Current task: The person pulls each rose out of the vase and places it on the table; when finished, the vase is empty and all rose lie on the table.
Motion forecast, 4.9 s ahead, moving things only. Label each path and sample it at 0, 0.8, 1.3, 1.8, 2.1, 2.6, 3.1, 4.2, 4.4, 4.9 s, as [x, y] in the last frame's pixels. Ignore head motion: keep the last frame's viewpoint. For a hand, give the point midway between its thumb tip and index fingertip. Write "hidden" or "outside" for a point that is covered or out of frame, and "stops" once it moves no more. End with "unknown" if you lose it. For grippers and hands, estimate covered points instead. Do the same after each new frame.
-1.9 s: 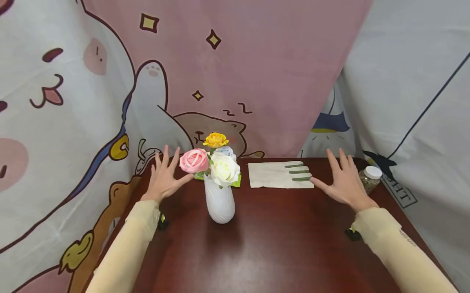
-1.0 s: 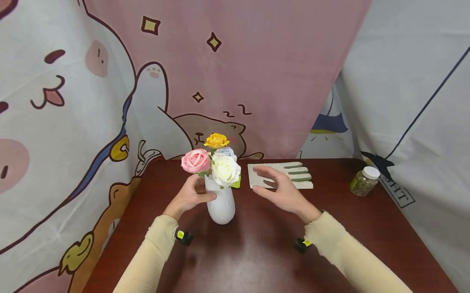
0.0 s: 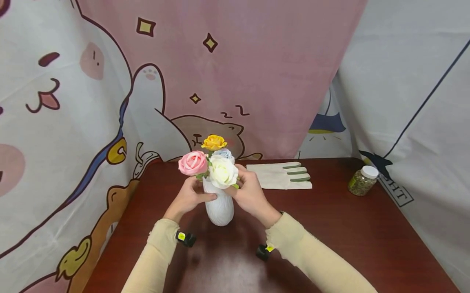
white rose: [222, 172] [228, 160] [232, 155] [231, 155] [228, 152] [228, 147] [229, 144] [232, 140] [235, 135] [247, 119]
right hand: [224, 177] [228, 168] [230, 164] [230, 166] [229, 164] [229, 167] [228, 165] [229, 163] [231, 158] [241, 145]

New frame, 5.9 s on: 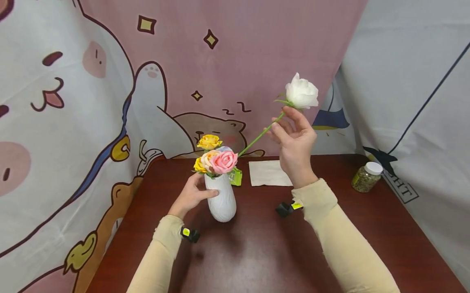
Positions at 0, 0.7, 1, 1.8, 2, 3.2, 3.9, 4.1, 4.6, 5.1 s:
white rose: [301, 94] [322, 103] [322, 112] [292, 151] [284, 162] [265, 189] [270, 189] stops
right hand: [282, 115] [305, 119] [308, 128] [290, 169] [285, 181] [269, 204] [272, 183] [263, 178] [237, 174] [224, 175]

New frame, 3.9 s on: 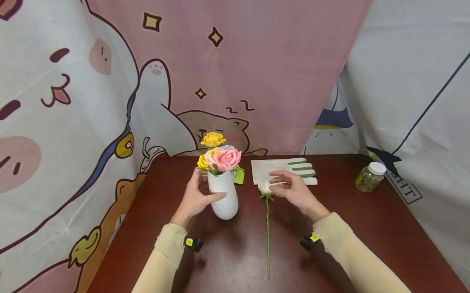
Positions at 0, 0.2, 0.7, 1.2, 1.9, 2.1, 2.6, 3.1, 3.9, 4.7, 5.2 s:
pink rose: [228, 159] [228, 159] [228, 159] [227, 158] [226, 154] [230, 148] [239, 135] [241, 131] [253, 120] [289, 97] [312, 92]
right hand: [275, 181] [266, 177] [240, 172] [228, 173] [228, 167] [228, 162] [234, 158] [234, 159] [242, 149] [264, 129] [282, 122]

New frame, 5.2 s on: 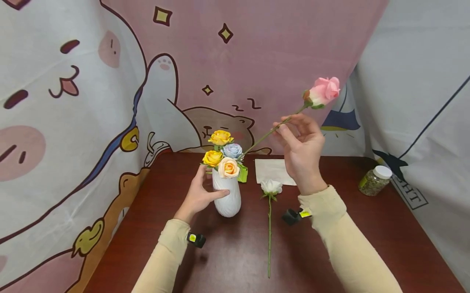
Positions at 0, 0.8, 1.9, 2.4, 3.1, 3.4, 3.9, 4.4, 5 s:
pink rose: [323, 92] [351, 85] [298, 157] [292, 182] [288, 186] stops
right hand: [291, 121] [322, 116] [302, 182] [298, 205] [295, 207] [293, 196] [262, 176] [242, 172] [230, 173]

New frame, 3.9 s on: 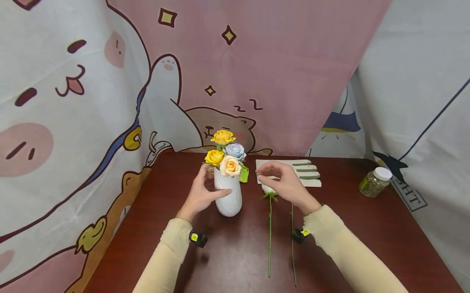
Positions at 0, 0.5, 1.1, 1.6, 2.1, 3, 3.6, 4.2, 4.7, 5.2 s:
peach rose: [230, 166] [230, 166] [230, 167] [228, 168] [230, 163] [235, 155] [235, 146] [244, 132] [249, 127] [248, 117]
right hand: [263, 176] [243, 172] [232, 172] [230, 173] [231, 167] [238, 161] [239, 160] [245, 153] [246, 149] [244, 141]

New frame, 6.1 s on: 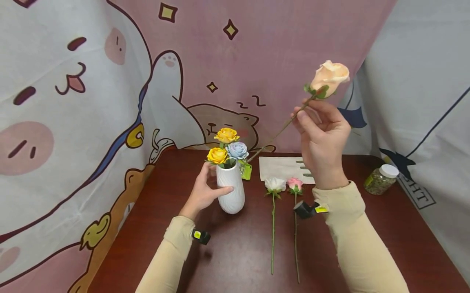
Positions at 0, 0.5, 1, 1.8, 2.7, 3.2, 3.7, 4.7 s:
peach rose: [328, 79] [340, 91] [319, 124] [313, 182] [310, 188] stops
right hand: [308, 106] [326, 116] [322, 143] [319, 196] [312, 200] [295, 183] [269, 164] [239, 158]

